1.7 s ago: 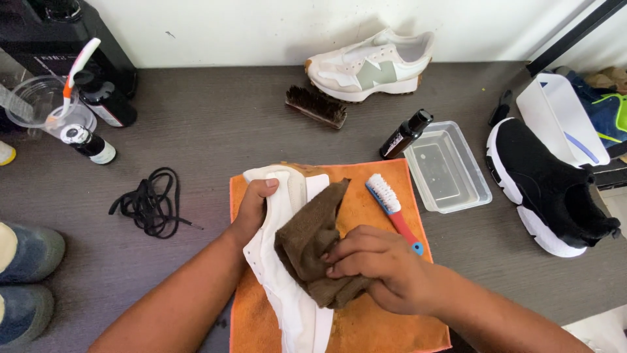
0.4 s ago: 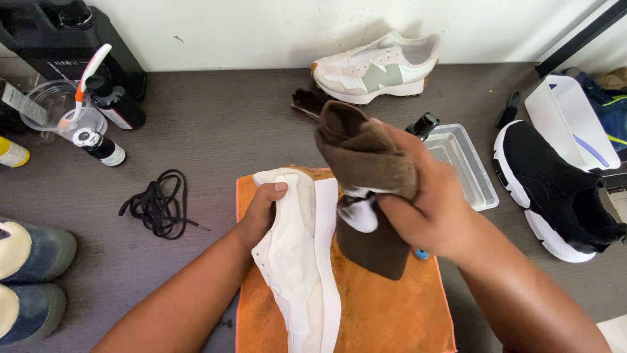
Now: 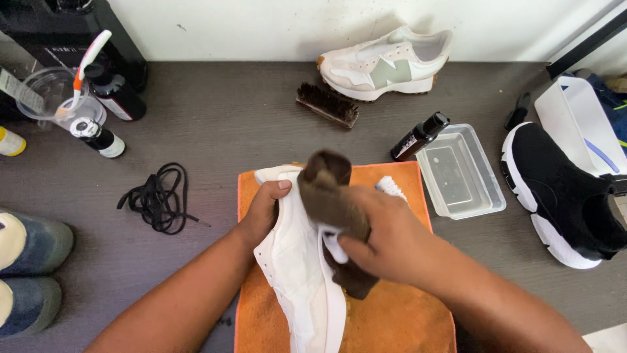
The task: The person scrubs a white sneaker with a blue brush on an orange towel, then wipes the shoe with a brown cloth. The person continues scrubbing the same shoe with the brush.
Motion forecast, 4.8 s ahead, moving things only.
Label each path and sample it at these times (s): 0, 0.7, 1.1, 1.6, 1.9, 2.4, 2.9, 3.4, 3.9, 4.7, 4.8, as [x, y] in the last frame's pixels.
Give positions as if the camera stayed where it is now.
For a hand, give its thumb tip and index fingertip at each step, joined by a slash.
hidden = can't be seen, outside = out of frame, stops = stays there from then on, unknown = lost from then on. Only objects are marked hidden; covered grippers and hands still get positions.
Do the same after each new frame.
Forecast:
white unlaced sneaker: [299, 263] [299, 258] [297, 267] [297, 261] [304, 254] [297, 256] [303, 253] [312, 246] [309, 251] [302, 255] [302, 254]
brown cloth: [333, 216] [392, 169] [321, 197] [346, 255] [403, 159] [328, 218] [404, 124] [283, 77] [290, 129] stops
blue and red scrub brush: [392, 189] [392, 189] [392, 189] [392, 189] [392, 189] [392, 189] [392, 189] [392, 189] [392, 189] [397, 206] [392, 208]
left hand: [292, 186]/[318, 181] [287, 181]/[308, 176] [289, 185]/[308, 179] [287, 180]/[305, 192] [290, 182]/[312, 176] [293, 180]/[318, 174] [290, 177]/[312, 178] [297, 179]/[312, 180] [295, 181]/[310, 182] [283, 167]/[298, 169] [284, 166]/[299, 168]
right hand: [337, 239]/[333, 196] [392, 167]/[390, 144] [318, 200]/[325, 176] [363, 266]/[358, 256] [412, 165]/[406, 152] [332, 245]/[337, 230] [414, 135]/[414, 114] [302, 94]/[291, 59] [317, 119]/[302, 91] [399, 225]/[408, 204] [396, 226]/[406, 205]

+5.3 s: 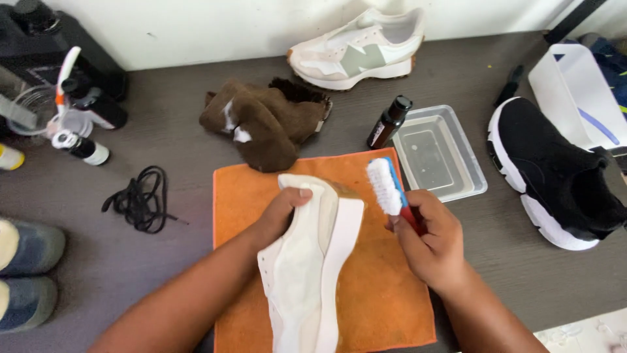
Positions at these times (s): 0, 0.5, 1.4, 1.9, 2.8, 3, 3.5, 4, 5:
white unlaced sneaker: [307, 267] [311, 263] [308, 255] [316, 253] [312, 228] [308, 230] [314, 234] [308, 232] [306, 231]
blue and red scrub brush: [395, 196] [374, 196] [351, 211] [369, 188] [356, 240] [356, 255] [359, 232] [350, 255] [355, 258]
left hand: [311, 195]/[326, 199] [316, 196]/[346, 197] [313, 203]/[341, 210] [315, 204]/[340, 210] [309, 203]/[340, 215] [310, 204]/[338, 211] [312, 207]/[341, 212] [305, 209]/[338, 218] [305, 210]/[337, 214]
right hand: [393, 217]/[390, 209] [409, 185]/[383, 183] [342, 176]/[365, 188] [370, 151]/[386, 163] [345, 193]/[359, 206] [338, 211]/[353, 223] [354, 183]/[369, 191] [343, 209]/[352, 213] [331, 227]/[348, 235]

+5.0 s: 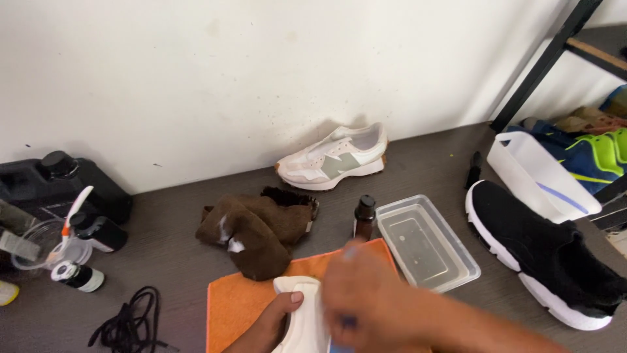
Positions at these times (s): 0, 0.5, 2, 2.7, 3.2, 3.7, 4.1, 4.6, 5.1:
white unlaced sneaker: [304, 318] [310, 317] [294, 309] [307, 310] [298, 307] [302, 336] [301, 338] [305, 341] [311, 332]
blue and red scrub brush: [344, 333] [344, 297] [334, 283] [340, 323] [337, 280] [347, 348] [344, 352] [347, 327] [346, 281]
right hand: [323, 307]/[338, 313] [341, 257]/[352, 262] [301, 320]/[317, 332] [344, 282]/[353, 293] [320, 318]/[333, 322] [323, 321]/[344, 325] [321, 319]/[341, 327] [329, 284]/[346, 294] [337, 245]/[352, 257]

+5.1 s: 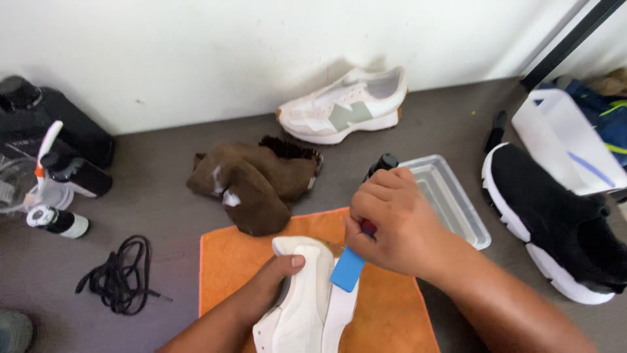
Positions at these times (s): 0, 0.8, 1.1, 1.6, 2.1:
white unlaced sneaker: [308, 299] [301, 296] [305, 313] stops
blue and red scrub brush: [353, 261] [356, 302] [385, 269] [382, 271] [376, 276]
left hand: [301, 259]/[325, 262] [299, 249]/[323, 257] [309, 248]/[323, 262] [301, 275]/[333, 237] [297, 277]/[329, 240]
right hand: [345, 219]/[361, 234] [354, 269]/[376, 265] [408, 267]/[397, 259] [398, 285]/[384, 254] [382, 297]/[376, 264]

